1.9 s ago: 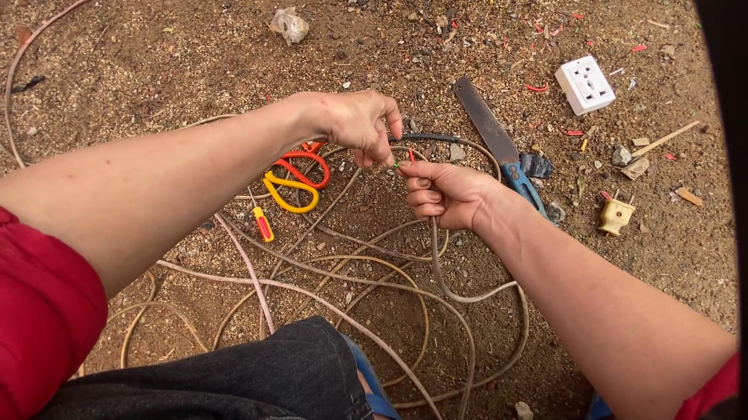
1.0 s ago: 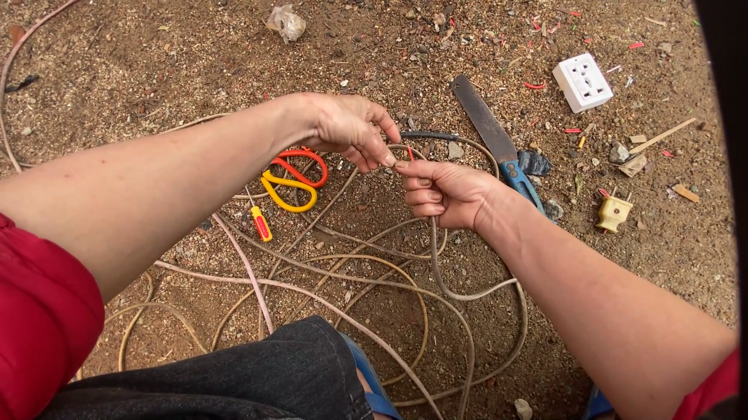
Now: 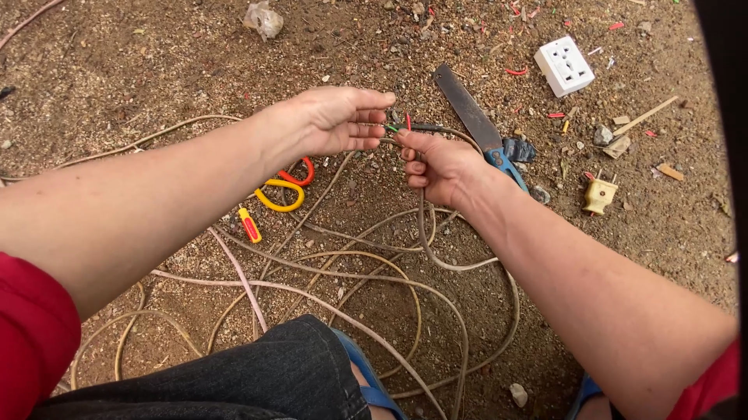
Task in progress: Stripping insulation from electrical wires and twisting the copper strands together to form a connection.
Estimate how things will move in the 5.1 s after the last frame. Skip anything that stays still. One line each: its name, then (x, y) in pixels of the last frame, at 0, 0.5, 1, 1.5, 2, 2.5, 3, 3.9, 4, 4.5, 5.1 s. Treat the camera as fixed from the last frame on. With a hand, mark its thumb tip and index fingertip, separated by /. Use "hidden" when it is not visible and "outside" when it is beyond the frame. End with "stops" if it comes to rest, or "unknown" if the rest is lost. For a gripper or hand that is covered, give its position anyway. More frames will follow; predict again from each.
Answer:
grey cable with red and green wire ends: (422, 224) (422, 226) (426, 238) (419, 234) (428, 244) (421, 245) (420, 245) (420, 243) (420, 243) (423, 242) (422, 237)
left hand: (388, 101)/(385, 106) (396, 113)/(392, 106) (366, 146)/(374, 137) (369, 134)/(379, 124) (319, 131)/(328, 129) (377, 150)/(382, 132) (363, 154)/(366, 138) (369, 152)/(382, 132) (368, 153)/(382, 130) (366, 146)/(378, 122) (366, 140)/(378, 120)
right hand: (400, 129)/(402, 137) (389, 134)/(396, 141) (379, 147)/(387, 157) (386, 139)/(380, 146) (410, 155)/(404, 160) (387, 154)/(387, 163) (381, 159)/(379, 167) (385, 157)/(386, 160) (385, 156)/(386, 160) (383, 151)/(383, 153) (382, 143)/(382, 147)

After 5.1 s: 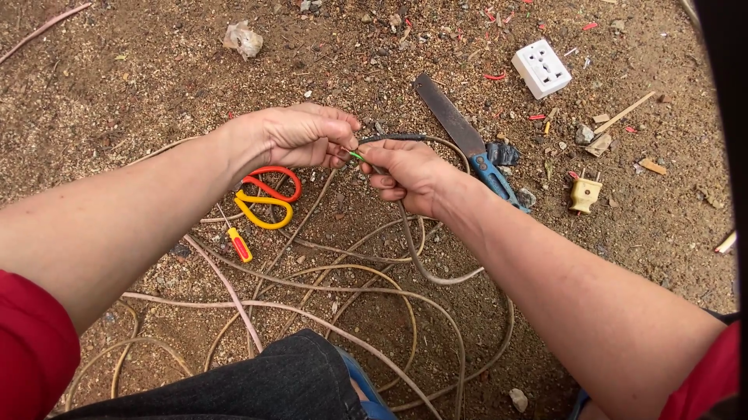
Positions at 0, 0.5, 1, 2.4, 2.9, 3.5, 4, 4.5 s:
left hand: (347, 147)/(358, 127) (366, 160)/(385, 133) (354, 158)/(378, 125) (353, 158)/(364, 132) (348, 156)/(358, 134) (354, 142)/(362, 124) (356, 140)/(362, 123) (361, 134)/(368, 116)
right hand: (362, 149)/(363, 153) (376, 163)/(377, 166) (374, 160)/(373, 166) (368, 167)/(373, 173) (364, 162)/(367, 166) (365, 152)/(367, 156) (363, 155)/(362, 154) (368, 150)/(366, 151)

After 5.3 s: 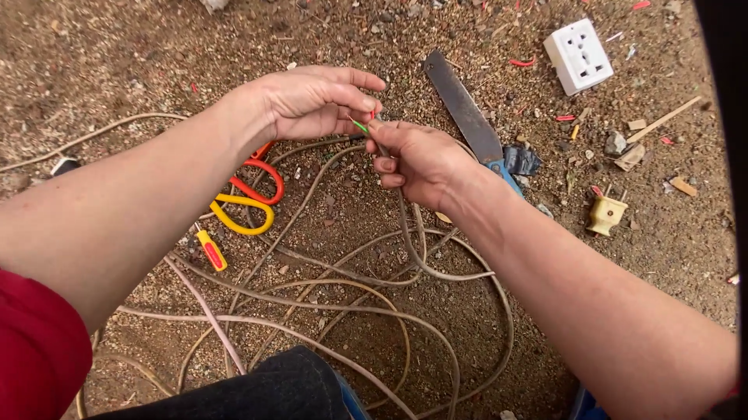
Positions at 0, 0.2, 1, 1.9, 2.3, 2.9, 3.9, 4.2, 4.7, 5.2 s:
left hand: (369, 108)/(385, 87) (366, 98)/(374, 84) (369, 89)/(369, 78) (380, 79)/(381, 80) (388, 96)/(382, 95) (362, 65)/(352, 72) (387, 97)/(378, 101) (378, 104)/(371, 87) (373, 102)/(372, 111) (328, 65)/(327, 73)
right hand: (375, 125)/(365, 130) (375, 118)/(362, 123) (376, 107)/(369, 114) (388, 112)/(386, 125) (387, 112)/(384, 128) (390, 116)/(389, 129) (389, 121)/(386, 135) (383, 121)/(382, 133) (384, 120)/(379, 132) (392, 130)/(388, 138)

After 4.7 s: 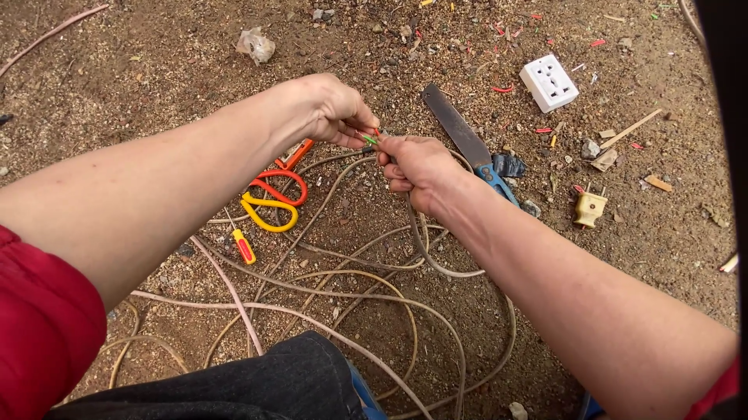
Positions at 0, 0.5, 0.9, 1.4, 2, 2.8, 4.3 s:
left hand: (373, 123)/(373, 132) (331, 93)/(330, 99) (363, 98)/(373, 111) (379, 128)/(378, 131) (362, 114)/(365, 80) (356, 140)/(364, 126) (366, 109)/(378, 91)
right hand: (383, 138)/(379, 149) (390, 147)/(387, 154) (392, 135)/(393, 143) (380, 144)/(378, 152) (384, 144)/(385, 151) (364, 157)/(368, 167) (370, 128)/(371, 137)

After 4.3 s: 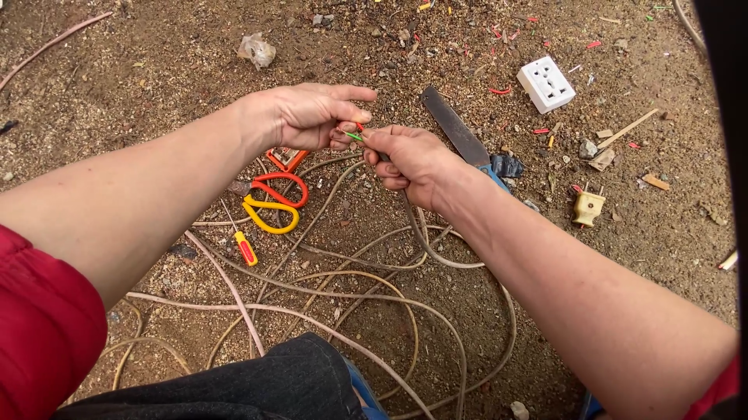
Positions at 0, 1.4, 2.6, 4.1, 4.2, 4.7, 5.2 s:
left hand: (364, 115)/(376, 96) (360, 76)/(364, 82) (367, 116)/(366, 93) (318, 119)/(321, 120) (317, 105)/(320, 112) (368, 129)/(368, 130) (413, 129)/(409, 138)
right hand: (368, 133)/(369, 141) (404, 119)/(398, 122) (385, 132)/(385, 137) (382, 153)/(380, 160) (388, 150)/(385, 155) (387, 142)/(385, 151) (397, 130)/(400, 141)

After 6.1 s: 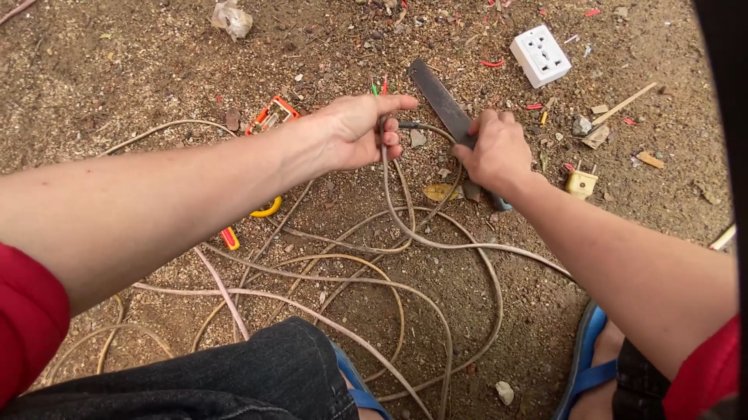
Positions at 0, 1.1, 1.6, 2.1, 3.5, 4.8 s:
grey cable with red and green wire ends: (388, 196) (366, 199) (354, 198) (351, 203) (354, 212) (347, 211)
knife with blue handle: (463, 129) (441, 148) (422, 166) (440, 155) (449, 120) (449, 120)
left hand: (393, 97)/(410, 99) (374, 135)/(386, 131) (376, 128)/(386, 120) (374, 133)/(384, 123) (387, 143)/(394, 140) (391, 139)/(395, 146)
right hand: (459, 151)/(473, 138) (429, 151)/(434, 130) (406, 128)/(417, 127) (430, 124)/(458, 117) (404, 133)/(407, 133) (404, 143)/(396, 155)

